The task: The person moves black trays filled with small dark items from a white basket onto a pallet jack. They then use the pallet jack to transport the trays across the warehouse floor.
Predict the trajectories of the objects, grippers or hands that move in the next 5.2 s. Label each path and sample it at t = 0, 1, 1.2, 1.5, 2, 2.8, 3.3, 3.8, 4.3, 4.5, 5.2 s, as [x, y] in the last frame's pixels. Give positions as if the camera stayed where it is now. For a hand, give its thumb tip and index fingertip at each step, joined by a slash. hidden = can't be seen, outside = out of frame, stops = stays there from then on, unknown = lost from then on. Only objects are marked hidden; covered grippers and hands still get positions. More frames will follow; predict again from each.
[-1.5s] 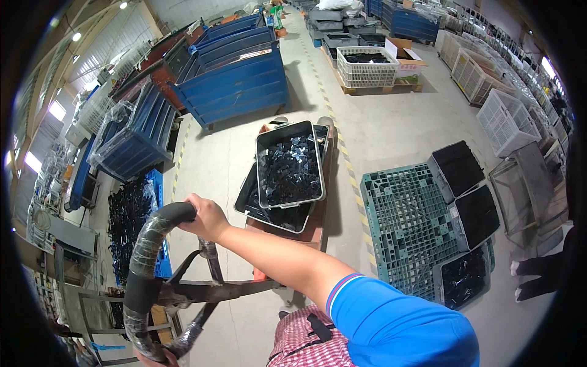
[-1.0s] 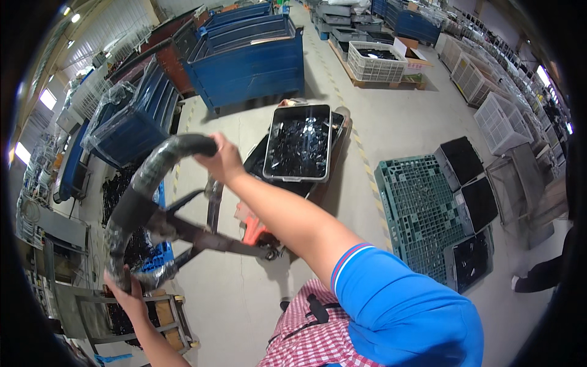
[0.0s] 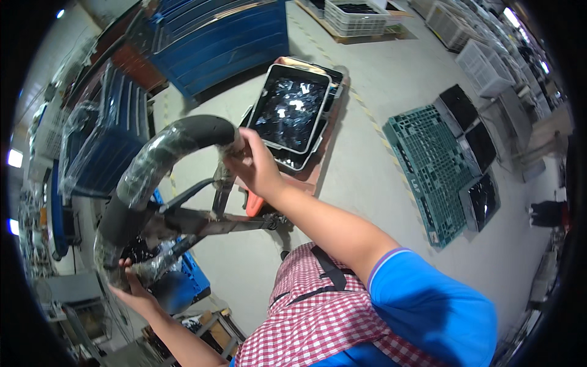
orange pallet jack: [261, 197] [270, 177] stops
gray tray of small dark pieces: [289, 108] [295, 113] [295, 113] [296, 128] [300, 131] [305, 98] stops
gray-rimmed black tray: [289, 160] [294, 160] [301, 157] [302, 160] [320, 167] [338, 117] stops
tray of long black strips: [332, 81] [317, 44] stops
yellow sack with blue stripe: [303, 64] [314, 43] stops
left hand: [124, 268]/[117, 263] [300, 186]/[292, 175] [298, 176]/[294, 170] [297, 173]/[296, 177] [319, 189]/[318, 190] [354, 179]/[350, 180] [348, 100]/[346, 100] [384, 69]/[380, 72] [377, 48]/[375, 53] [372, 32]/[370, 36] [356, 12]/[355, 14]
right hand: [226, 161]/[234, 139] [314, 181]/[313, 173] [305, 176]/[303, 172] [303, 172]/[304, 172] [325, 182]/[325, 183] [386, 141]/[385, 143] [374, 81]/[372, 85] [367, 30]/[368, 34] outside [284, 0]/[281, 0] [278, 6]/[280, 6]

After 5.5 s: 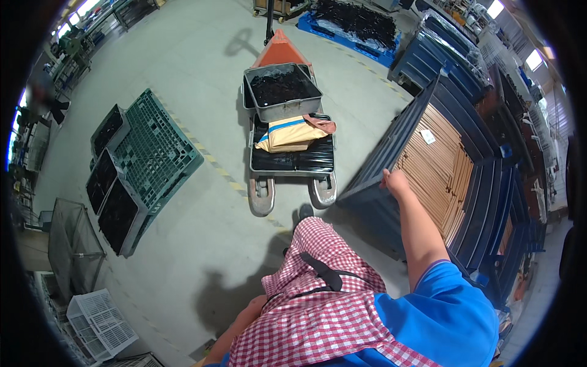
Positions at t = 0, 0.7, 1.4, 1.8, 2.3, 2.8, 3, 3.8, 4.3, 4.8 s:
left hand: [276, 301]/[279, 299] [277, 279]/[280, 283] [281, 283]/[285, 287] [277, 280]/[283, 286] [271, 295]/[277, 299] [274, 282]/[281, 284] [276, 271]/[284, 274] [258, 286]/[257, 287] [214, 244]/[221, 238] [155, 184]/[162, 180]
right hand: [384, 170]/[384, 183] [383, 177]/[386, 188] [384, 175]/[386, 189] [385, 175]/[386, 191] [387, 174]/[389, 186] [385, 174]/[386, 188] [385, 175]/[386, 189] [388, 181]/[390, 192] [398, 188]/[412, 182] [254, 182]/[268, 184]

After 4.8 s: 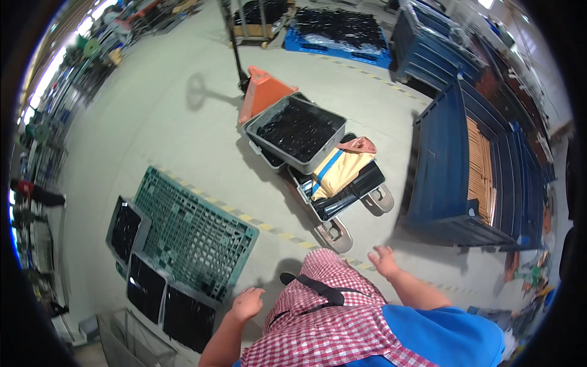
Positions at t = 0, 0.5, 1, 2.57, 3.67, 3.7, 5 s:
tray of long black strips: [349, 190] [349, 190] [349, 190] [349, 190] [349, 190] [349, 190] [346, 151]
left hand: [260, 300]/[262, 291] [283, 218]/[290, 215] [348, 235]/[351, 238] [405, 94]/[406, 97] [376, 164]/[375, 167] [374, 165]/[373, 167] [364, 171]/[361, 178]
right hand: [369, 256]/[376, 249] [385, 252]/[377, 256] [361, 336]/[348, 339] [430, 56]/[434, 65] [336, 113]/[325, 114] [331, 115]/[320, 116] [316, 127]/[311, 131]

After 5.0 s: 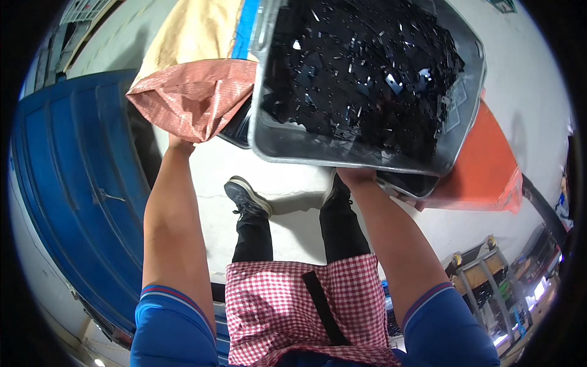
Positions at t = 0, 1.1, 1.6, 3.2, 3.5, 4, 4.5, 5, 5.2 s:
tray of long black strips: [234, 124] [231, 122] outside [231, 35] stops
yellow sack with blue stripe: [197, 64] [201, 57] [197, 52] [274, 26] stops
left hand: [182, 108]/[188, 98] [205, 116]/[203, 109] [229, 136]/[224, 131] [128, 279]/[127, 271] [78, 267]/[79, 254] unknown
right hand: [337, 152]/[342, 142] [337, 152]/[342, 143] [332, 149]/[335, 140] [299, 258]/[308, 250] [269, 189]/[294, 165] [84, 87]/[104, 91] unknown

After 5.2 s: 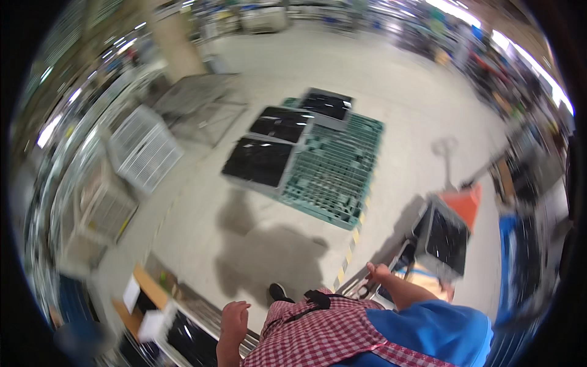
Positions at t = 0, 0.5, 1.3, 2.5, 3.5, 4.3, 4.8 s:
orange pallet jack: [461, 206] [461, 206] [461, 206] [463, 201] [467, 218] [481, 235] [493, 247]
gray tray of small dark pieces: [443, 239] [443, 239] [443, 239] [453, 244] [444, 255] [451, 264] [447, 277]
gray-rimmed black tray: [466, 262] [466, 262] [466, 262] hidden [508, 156] [514, 174] [509, 190]
tray of long black strips: [405, 303] [405, 303] hidden [464, 247] [443, 260] [443, 264] [429, 270]
yellow sack with blue stripe: [424, 280] [424, 280] [424, 280] [454, 281] [437, 292] [435, 300] [418, 313]
left hand: [246, 313]/[250, 307] [299, 192]/[314, 190] [459, 114]/[465, 117] [527, 134]/[536, 134] [529, 142]/[535, 139] [549, 175]/[554, 173] unknown
right hand: [365, 266]/[369, 279] [377, 302]/[368, 313] [494, 163]/[498, 166] [521, 147]/[529, 146] [534, 179]/[539, 182] [547, 200]/[548, 206] [552, 222]/[552, 227]

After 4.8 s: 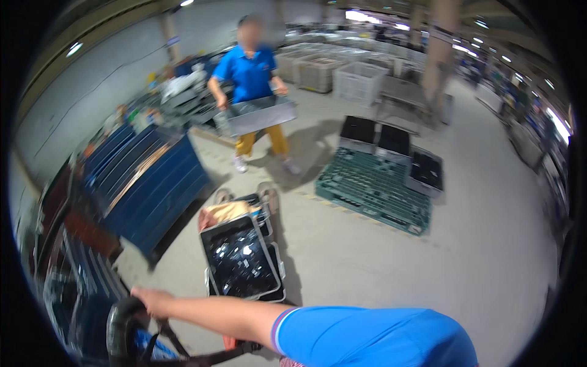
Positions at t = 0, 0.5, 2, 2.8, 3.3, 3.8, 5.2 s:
orange pallet jack: [234, 339] [253, 325] [194, 337] [210, 309] [197, 300] [187, 304] [236, 270]
gray tray of small dark pieces: [239, 258] [232, 275] [208, 277] [214, 268] [213, 268] [206, 271] [241, 231]
gray-rimmed black tray: [274, 275] [254, 310] [221, 310] [209, 301] [206, 294] hidden [238, 253]
tray of long black strips: [255, 209] [240, 246] [192, 260] [201, 264] [192, 276] [182, 281] hidden
yellow sack with blue stripe: [225, 213] [218, 225] [201, 229] [215, 228] [213, 232] [199, 243] hidden
right hand: [139, 314]/[135, 297] [143, 324]/[147, 307] [141, 313]/[142, 300] [169, 321]/[165, 311] [180, 336]/[182, 335] [193, 326]/[194, 327] [261, 298]/[276, 295]

